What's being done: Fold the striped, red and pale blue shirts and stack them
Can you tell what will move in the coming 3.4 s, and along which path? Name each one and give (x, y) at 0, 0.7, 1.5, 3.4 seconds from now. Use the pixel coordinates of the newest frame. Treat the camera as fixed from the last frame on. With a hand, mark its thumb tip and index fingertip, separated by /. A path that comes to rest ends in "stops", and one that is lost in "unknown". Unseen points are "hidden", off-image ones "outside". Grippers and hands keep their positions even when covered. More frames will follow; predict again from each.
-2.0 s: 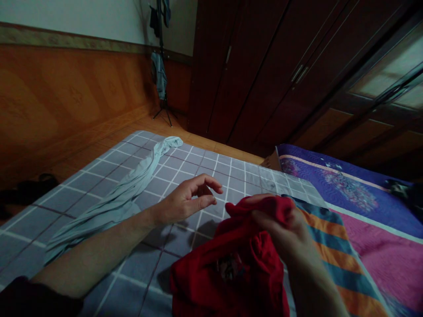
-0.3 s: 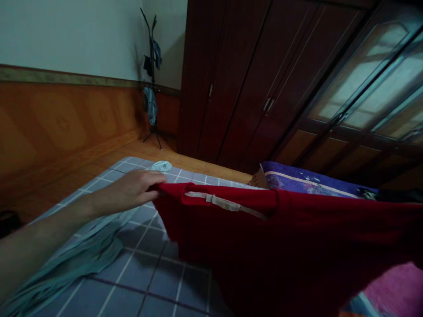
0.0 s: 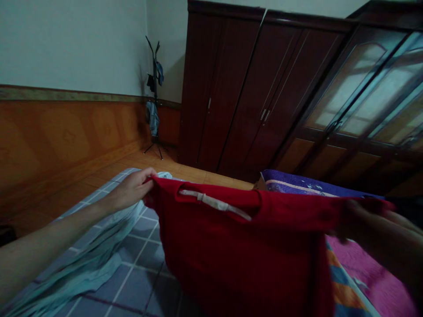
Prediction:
red printed T-shirt: (245, 247) (217, 180) (205, 239) (201, 260)
left hand: (161, 178)/(157, 182) (156, 179)/(156, 180) (133, 279)/(133, 282) outside

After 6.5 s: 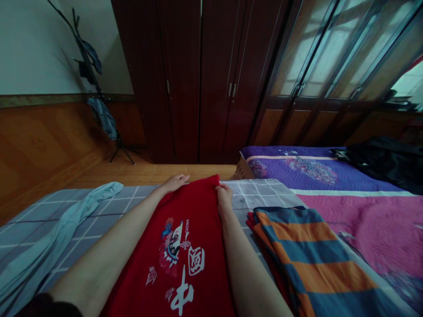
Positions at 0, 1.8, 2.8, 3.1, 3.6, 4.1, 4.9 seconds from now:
red printed T-shirt: (180, 260) (158, 302) (163, 314) outside (161, 300) (164, 292) (156, 302)
left hand: (189, 180)/(186, 185) outside/(74, 291) outside outside outside outside outside
right hand: (209, 182)/(208, 185) (221, 188)/(227, 179) outside outside (90, 298)/(71, 303) (82, 316)/(74, 302) outside

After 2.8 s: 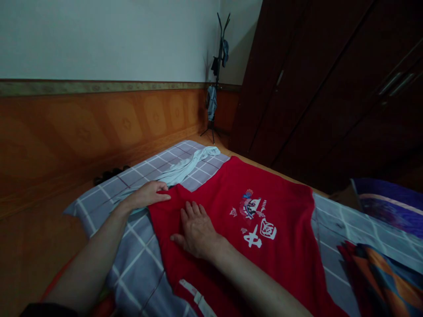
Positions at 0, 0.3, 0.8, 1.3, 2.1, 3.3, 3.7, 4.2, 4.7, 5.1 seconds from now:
red printed T-shirt: (243, 238) (241, 235) (246, 229) (246, 227) (245, 226) (233, 247) (234, 246) (227, 238) (226, 238) (223, 237)
left hand: (172, 197)/(166, 196) (181, 200)/(177, 201) (189, 216)/(190, 217) (176, 222)/(166, 220) (164, 227)/(173, 215) (155, 235)/(168, 222) (210, 279)/(224, 274) outside outside outside
right hand: (170, 236)/(182, 211) (188, 216)/(186, 198) (209, 198)/(200, 194) (203, 203)/(199, 195) (196, 206)/(192, 196) (154, 297)/(160, 293) (311, 298)/(310, 282) outside outside outside

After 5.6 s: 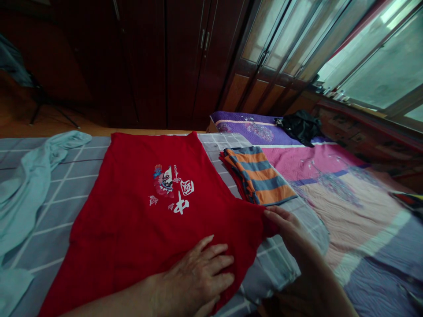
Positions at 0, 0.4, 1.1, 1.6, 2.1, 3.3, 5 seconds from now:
red printed T-shirt: (155, 218) (157, 218) (156, 217) (155, 217) (155, 218) (155, 215) (164, 209)
left hand: (219, 297)/(232, 285) (218, 303)/(234, 290) (208, 254)/(224, 242) (209, 268)/(232, 248) (225, 285)/(235, 277) (219, 276)/(232, 260) unknown
right hand: (262, 212)/(262, 216) (261, 210)/(256, 205) (242, 244)/(229, 244) (241, 237)/(234, 230) (234, 198)/(225, 196) (250, 230)/(239, 217) (188, 141)/(191, 143)

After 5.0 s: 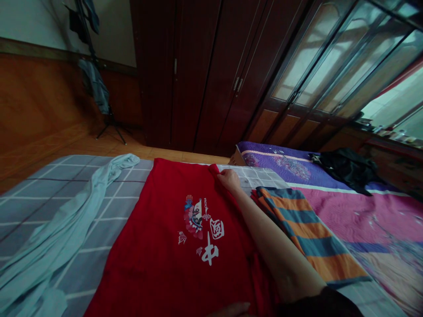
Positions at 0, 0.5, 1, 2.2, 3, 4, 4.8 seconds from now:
red printed T-shirt: (185, 247) (189, 244) (190, 251) (198, 275) (204, 279) (202, 292) (195, 247)
right hand: (219, 174)/(220, 176) (235, 173)/(238, 174) (226, 179)/(231, 171) outside outside (283, 233)/(278, 236) (236, 192)/(233, 196)

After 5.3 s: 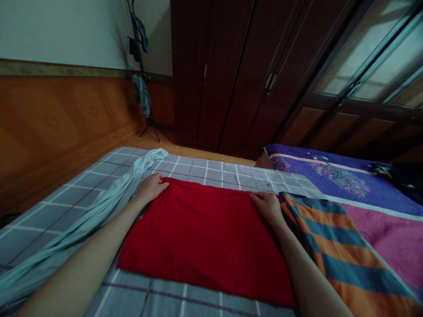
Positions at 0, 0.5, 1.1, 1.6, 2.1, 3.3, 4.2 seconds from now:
red printed T-shirt: (206, 236) (208, 235) (204, 228) (202, 228) (201, 238) (205, 237) (207, 239)
right hand: (252, 195)/(250, 196) (254, 198)/(260, 201) (254, 195)/(259, 194) (273, 261)/(277, 238) (286, 279)/(282, 254) (264, 204)/(259, 204) (231, 209)/(235, 193)

